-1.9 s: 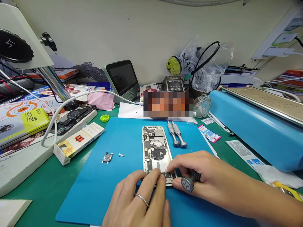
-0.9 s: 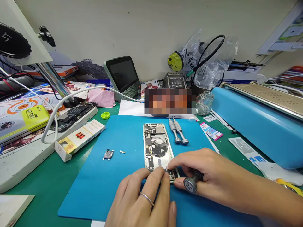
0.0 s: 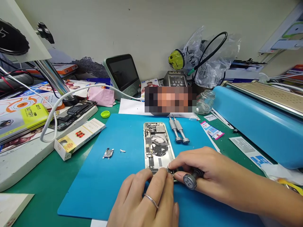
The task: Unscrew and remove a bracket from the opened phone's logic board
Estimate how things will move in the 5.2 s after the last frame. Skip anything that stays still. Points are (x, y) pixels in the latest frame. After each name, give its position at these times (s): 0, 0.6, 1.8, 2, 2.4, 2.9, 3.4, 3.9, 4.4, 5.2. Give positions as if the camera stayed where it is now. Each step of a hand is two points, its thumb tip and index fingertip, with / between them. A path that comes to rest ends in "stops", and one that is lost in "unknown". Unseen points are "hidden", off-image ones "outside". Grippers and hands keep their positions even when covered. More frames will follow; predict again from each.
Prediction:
dark gray precision screwdriver: (194, 177) (194, 177) (213, 129) (199, 127) (199, 133) (190, 131) stops
silver precision screwdriver: (180, 129) (180, 129) (180, 129) (180, 129) (180, 129) (180, 129) (180, 129) (180, 128) (180, 129) (194, 127)
right hand: (179, 172)/(166, 175) (180, 173)/(168, 176) (192, 127)/(194, 128) (195, 128)/(193, 136) (195, 131)/(185, 137) (190, 131)/(182, 131) (188, 137)/(180, 136) (185, 141)/(180, 140) (186, 142)/(182, 142) (199, 128)/(191, 125)

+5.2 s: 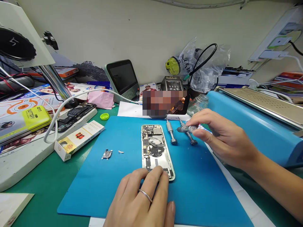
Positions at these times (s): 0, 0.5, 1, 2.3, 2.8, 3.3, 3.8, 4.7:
silver precision screwdriver: (187, 129) (192, 128) (189, 124) (183, 151) (183, 150) (188, 144) (185, 147) hidden
left hand: (166, 193)/(167, 171) (165, 192)/(167, 172) (164, 191)/(167, 172) (165, 192)/(167, 173) (166, 191)/(167, 172) (167, 192)/(168, 172) (165, 190)/(168, 173) (163, 189)/(162, 167)
right hand: (191, 130)/(185, 128) (201, 118)/(194, 115) (184, 128)/(186, 108) (176, 160)/(183, 136) (176, 157)/(182, 135) (182, 149)/(192, 128) (179, 152)/(185, 132) (195, 158)/(187, 153)

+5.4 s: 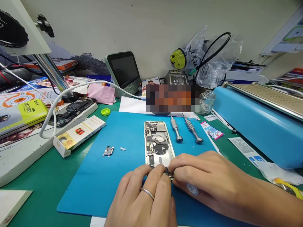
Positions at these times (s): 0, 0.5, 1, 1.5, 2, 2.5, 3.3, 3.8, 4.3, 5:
silver precision screwdriver: (192, 187) (188, 180) (185, 183) (185, 182) (183, 185) (189, 173) (190, 171) (188, 169) (185, 173) (192, 152)
right hand: (181, 173)/(176, 184) (184, 168)/(167, 176) (182, 165)/(167, 175) (179, 167)/(166, 174) (176, 171)/(170, 178) (184, 161)/(176, 171) (175, 170)/(167, 167) (172, 168)/(167, 170) (173, 163)/(171, 170) (186, 148)/(187, 156)

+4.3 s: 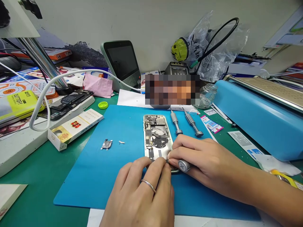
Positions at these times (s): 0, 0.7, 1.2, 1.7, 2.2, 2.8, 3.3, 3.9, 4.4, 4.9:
silver precision screwdriver: (185, 165) (192, 145) (195, 141) (206, 134) (212, 129) (208, 130) (209, 127) (211, 125) (229, 130) (228, 133)
left hand: (160, 176)/(171, 163) (163, 179)/(172, 164) (163, 185)/(174, 163) (172, 186)/(179, 162) (168, 185)/(177, 163) (167, 183)/(177, 163) (168, 182)/(176, 163) (168, 181)/(175, 161) (163, 171)/(170, 155) (166, 166)/(171, 155)
right hand: (173, 156)/(171, 162) (187, 142)/(186, 149) (186, 140)/(184, 147) (201, 126)/(187, 134) (203, 129)/(200, 116) (200, 132)/(200, 127) (195, 131)/(201, 116) (198, 128)/(207, 112) (204, 134)/(244, 106) (216, 131)/(239, 105)

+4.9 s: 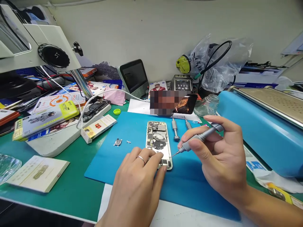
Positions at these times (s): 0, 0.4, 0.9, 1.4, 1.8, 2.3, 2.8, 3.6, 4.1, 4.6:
silver precision screwdriver: (197, 139) (196, 143) (192, 143) (191, 144) (190, 145) stops
left hand: (159, 162)/(164, 155) (163, 164)/(170, 158) (163, 165)/(171, 162) (161, 167)/(169, 164) (162, 166)/(169, 165) (161, 165)/(168, 166) (162, 165)/(169, 169) stops
right hand: (190, 137)/(205, 120) (185, 143)/(198, 125) (184, 145)/(196, 126) (181, 145)/(196, 127) (181, 145)/(195, 127) (179, 146)/(194, 127) (179, 149)/(193, 129) (180, 151)/(197, 130) (178, 152)/(196, 129) (178, 153)/(196, 130)

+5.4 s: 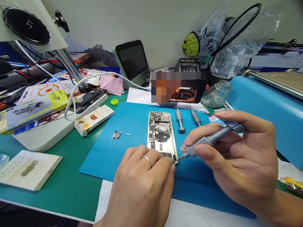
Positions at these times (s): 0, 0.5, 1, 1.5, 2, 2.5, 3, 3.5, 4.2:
left hand: (166, 160)/(175, 165) (166, 160)/(174, 163) (167, 160)/(173, 168) (166, 159)/(174, 164) (166, 162)/(174, 164) (167, 161)/(174, 164) (167, 162)/(174, 164) (168, 163)/(171, 176) (167, 161)/(170, 178)
right hand: (191, 146)/(222, 118) (191, 144)/(224, 118) (191, 145)/(224, 117) (189, 145)/(221, 118) (190, 144)/(222, 116) (191, 145)/(223, 118) (190, 144)/(223, 117) (188, 144)/(214, 114) (188, 144)/(222, 117)

